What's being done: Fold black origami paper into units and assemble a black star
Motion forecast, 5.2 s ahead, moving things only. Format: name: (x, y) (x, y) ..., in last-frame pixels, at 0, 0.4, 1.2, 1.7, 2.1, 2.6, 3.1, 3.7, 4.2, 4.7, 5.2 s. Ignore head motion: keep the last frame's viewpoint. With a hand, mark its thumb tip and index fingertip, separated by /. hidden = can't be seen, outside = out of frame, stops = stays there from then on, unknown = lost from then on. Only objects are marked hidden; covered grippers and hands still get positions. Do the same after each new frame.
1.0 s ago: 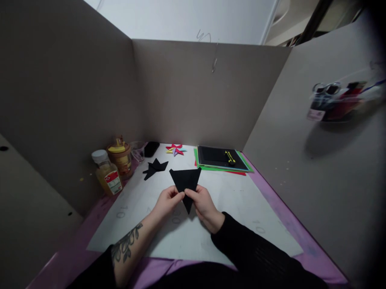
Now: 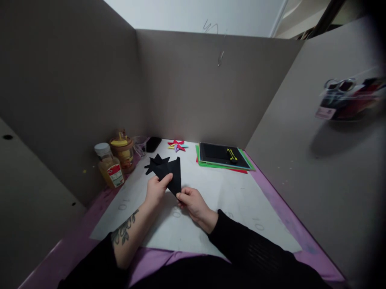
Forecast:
black folded origami paper: (171, 173) (164, 170) (173, 172) (169, 179) (182, 170) (178, 174) (183, 169) (200, 172) (189, 175) (183, 176) (179, 171)
left hand: (172, 174)/(171, 174) (164, 169)/(163, 169) (178, 178)/(177, 183) (147, 159)/(147, 162) (180, 180)/(178, 188) (150, 161)/(150, 162) (181, 185)/(176, 192) (183, 191)/(183, 196) (183, 185)/(183, 184) (183, 184)/(180, 188) (180, 182)/(175, 181)
right hand: (177, 196)/(181, 200) (178, 198)/(180, 201) (179, 196)/(185, 200) (178, 200)/(185, 203) (181, 194)/(186, 197) (179, 198)/(185, 200) (180, 191)/(183, 192) (192, 178)/(195, 181) (185, 184)/(189, 185) (187, 183)/(191, 186) (193, 178)/(193, 179)

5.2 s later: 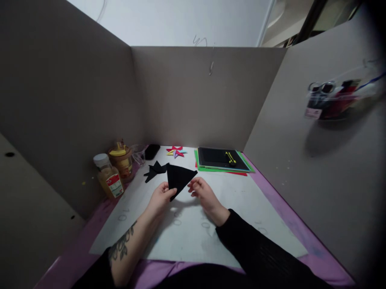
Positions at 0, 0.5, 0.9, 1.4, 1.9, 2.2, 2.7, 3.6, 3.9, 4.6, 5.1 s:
black folded origami paper: (178, 178) (173, 182) (190, 206) (183, 198) (184, 197) (183, 194) (181, 193) (179, 190) stops
left hand: (179, 189)/(174, 188) (179, 193)/(175, 187) (185, 198)/(188, 191) (176, 194)/(180, 187) (174, 207)/(180, 201) (178, 208)/(179, 207) (173, 198)/(172, 202) (172, 198)/(173, 193) (167, 198)/(174, 198) (186, 215)/(182, 197) (187, 213)/(181, 196)
right hand: (192, 185)/(192, 185) (192, 186)/(192, 185) (198, 182)/(194, 181) (191, 197)/(184, 196) (193, 200)/(187, 200) (191, 198)/(188, 200) (187, 192)/(189, 197) (184, 191)/(187, 192) (183, 193)/(184, 193) (182, 188)/(184, 189) (182, 186)/(184, 185)

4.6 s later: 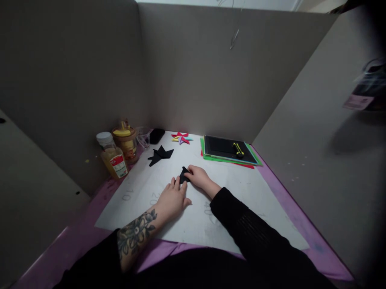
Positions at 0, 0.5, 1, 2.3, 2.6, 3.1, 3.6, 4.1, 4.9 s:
black folded origami paper: (183, 176) (182, 175) (184, 173) (184, 175) (184, 177) (180, 185) (179, 187) (179, 187) (184, 184)
left hand: (189, 200)/(186, 183) (190, 198)/(185, 181) (188, 196)/(184, 182) (180, 174)/(180, 175) (181, 174)/(180, 178) (186, 180)/(186, 183) (187, 183)/(185, 186) (186, 185)/(185, 188) (178, 174)/(185, 183)
right hand: (185, 174)/(188, 175) (186, 173)/(188, 171) (194, 176)/(194, 173) (193, 174)/(194, 172) (194, 175)/(194, 172) (189, 180)/(189, 180) (187, 187)/(189, 186) (189, 188)/(191, 187) (193, 177)/(197, 181)

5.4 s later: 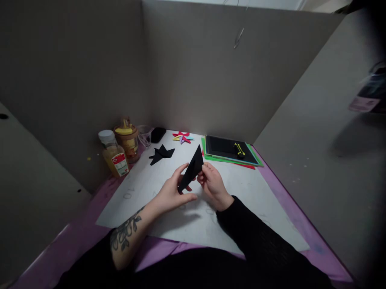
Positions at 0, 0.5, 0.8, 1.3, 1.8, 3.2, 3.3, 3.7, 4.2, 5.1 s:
black folded origami paper: (192, 169) (195, 163) (194, 164) (195, 164) (194, 164) (184, 169) (185, 170) (185, 171) (192, 168) (185, 176)
left hand: (196, 196)/(189, 165) (185, 179)/(184, 176) (182, 174)/(180, 171) (185, 177)/(182, 167) (185, 177)/(181, 174) (188, 180)/(187, 183) (188, 180)/(188, 184) (189, 185)/(188, 191) (189, 186)/(187, 193) (184, 178)/(182, 169)
right hand: (201, 166)/(203, 171) (203, 165)/(204, 170) (204, 167)/(204, 172) (205, 166)/(206, 171) (204, 167)/(204, 172) (191, 175)/(193, 179) (189, 178)/(193, 181) (192, 176)/(196, 184) (195, 172)/(200, 177) (193, 176)/(195, 170)

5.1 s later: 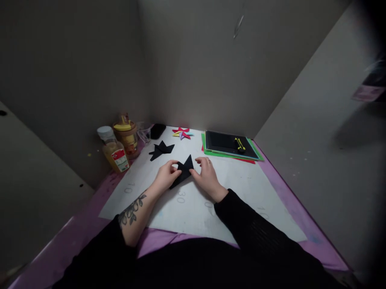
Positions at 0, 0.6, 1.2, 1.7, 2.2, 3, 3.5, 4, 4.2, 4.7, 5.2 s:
left hand: (183, 172)/(180, 164) (164, 175)/(172, 175) unknown
right hand: (191, 170)/(194, 165) (187, 173)/(191, 174) (189, 171)/(191, 170) (189, 170)/(191, 170) (189, 169)/(191, 170) (190, 168)/(192, 164) (197, 174)/(189, 170) (200, 182)/(194, 173) (194, 178)/(193, 175) (192, 174)/(188, 164) (192, 173)/(187, 163)

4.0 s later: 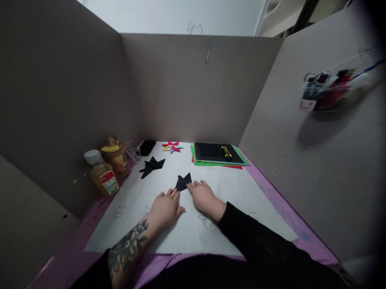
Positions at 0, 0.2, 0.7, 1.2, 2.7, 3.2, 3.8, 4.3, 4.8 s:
black folded origami paper: (183, 182) (181, 182) (179, 184) (178, 184) (181, 183) (183, 182) (182, 180) (187, 174) (192, 183)
left hand: (183, 208)/(181, 195) (183, 208)/(181, 197) (183, 208)/(180, 197) (181, 209)/(178, 200) (168, 195)/(166, 198) (184, 174)/(180, 169) (179, 173)/(180, 172) (184, 170)/(181, 171) (191, 182)/(189, 180)
right hand: (193, 194)/(187, 186) (187, 192)/(186, 188) (185, 188)/(180, 178) (185, 187)/(179, 177) (195, 184)/(187, 178) unknown

